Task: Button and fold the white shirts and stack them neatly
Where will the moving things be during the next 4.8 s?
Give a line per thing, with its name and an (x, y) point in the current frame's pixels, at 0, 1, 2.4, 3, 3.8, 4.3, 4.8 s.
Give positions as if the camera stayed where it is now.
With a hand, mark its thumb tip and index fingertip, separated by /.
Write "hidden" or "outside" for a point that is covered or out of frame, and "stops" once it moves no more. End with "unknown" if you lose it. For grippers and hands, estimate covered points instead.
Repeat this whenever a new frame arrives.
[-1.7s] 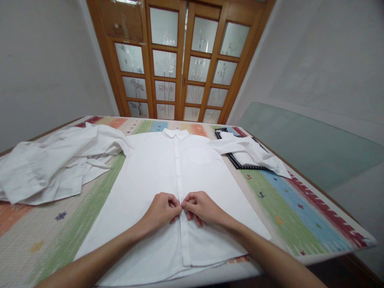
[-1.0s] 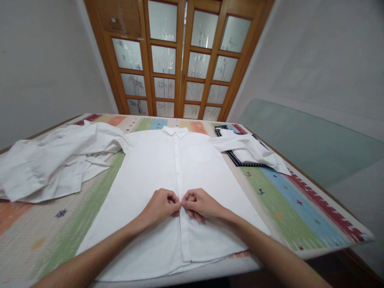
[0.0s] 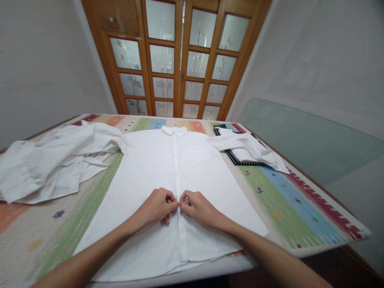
left hand: (179, 205)/(176, 212) (181, 203)/(176, 211) (177, 206)/(175, 211) (172, 198)/(176, 198) (167, 161)/(164, 153) (169, 150)/(166, 145) (170, 151)/(166, 143)
right hand: (182, 206)/(180, 207) (182, 205)/(182, 207) (182, 201)/(183, 205) (184, 207)/(183, 209) (162, 245)/(150, 213) (165, 222)/(151, 210) (177, 150)/(178, 145)

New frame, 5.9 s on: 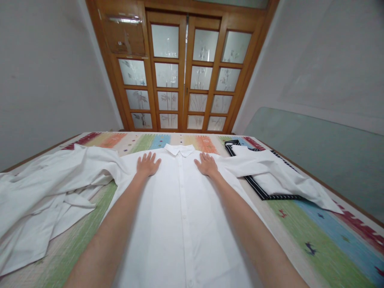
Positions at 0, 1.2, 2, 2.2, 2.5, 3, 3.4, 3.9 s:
left hand: (160, 160)/(155, 154) (154, 167)/(149, 160) unknown
right hand: (195, 160)/(201, 154) (208, 153)/(210, 154) (214, 161)/(210, 153) (213, 162)/(210, 153) (208, 151)/(212, 153) (212, 153)/(210, 151) (218, 150)/(216, 149) (192, 157)/(195, 152)

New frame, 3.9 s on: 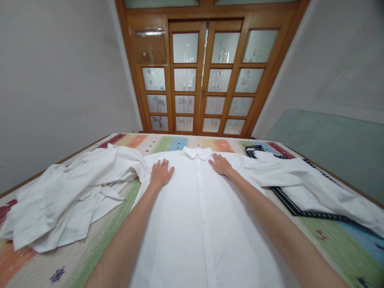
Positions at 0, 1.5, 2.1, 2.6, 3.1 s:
left hand: (172, 168)/(168, 162) (179, 161)/(173, 156) (180, 168)/(175, 161) (180, 177)/(175, 169) (136, 178)/(138, 177)
right hand: (210, 161)/(213, 155) (216, 162)/(222, 157) (217, 162)/(219, 158) (214, 171)/(221, 164) unknown

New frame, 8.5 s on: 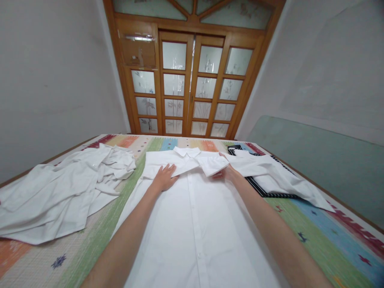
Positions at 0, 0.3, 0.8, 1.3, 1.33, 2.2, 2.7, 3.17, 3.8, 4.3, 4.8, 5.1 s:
white button-up shirt: (194, 208) (194, 207) (194, 207) (195, 207) (194, 207) (193, 206) (193, 206) (193, 206) (191, 205) (190, 200) stops
left hand: (178, 176)/(176, 167) (178, 176)/(176, 167) (178, 176)/(176, 167) (179, 176)/(176, 167) (179, 176)/(176, 167) (178, 173)/(175, 167) (171, 170)/(162, 164) (165, 169)/(156, 163) (165, 165)/(158, 160) (159, 156)/(157, 155) (154, 153)/(150, 154) (152, 154)/(149, 155)
right hand: (216, 154)/(210, 163) (217, 171)/(215, 167) (210, 166)/(210, 163) (208, 169)/(210, 172) (210, 166)/(211, 169) (225, 160)/(224, 153) (231, 165)/(227, 160) (226, 166)/(223, 161) (211, 168)/(210, 164) (213, 169)/(211, 164) (214, 168)/(212, 163) (217, 168)/(217, 163)

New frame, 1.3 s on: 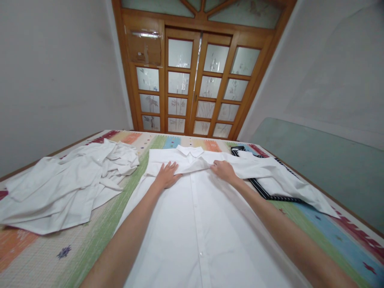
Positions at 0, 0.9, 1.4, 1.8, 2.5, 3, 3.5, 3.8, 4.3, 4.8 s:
white button-up shirt: (196, 206) (194, 205) (195, 205) (194, 205) (192, 204) (191, 199) (190, 200) (190, 201) (190, 203) (191, 205)
left hand: (181, 174)/(179, 165) (180, 172)/(177, 165) (174, 169)/(165, 162) (168, 167)/(159, 161) (168, 163)/(161, 158) (162, 154)/(160, 153) (157, 150)/(153, 151) (155, 152)/(152, 153) (172, 159)/(172, 156) (167, 166)/(165, 160)
right hand: (213, 166)/(214, 169) (229, 160)/(227, 153) (234, 165)/(230, 161) (229, 166)/(226, 162) (214, 168)/(213, 163) (216, 169)/(213, 163) (216, 168)/(214, 163) (219, 168)/(220, 163) stops

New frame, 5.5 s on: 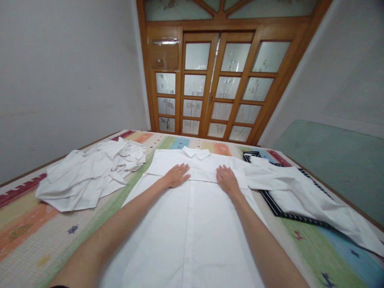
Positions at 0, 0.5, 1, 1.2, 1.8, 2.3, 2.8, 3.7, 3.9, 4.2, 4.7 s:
left hand: (190, 176)/(191, 169) (150, 174)/(150, 168) (149, 174)/(148, 173) (153, 170)/(148, 172) (152, 169)/(151, 171) (149, 169)/(149, 171) (151, 169)/(152, 172) (144, 173)/(146, 176) (145, 171)/(145, 174) (147, 172)/(145, 172) (160, 159)/(162, 154)

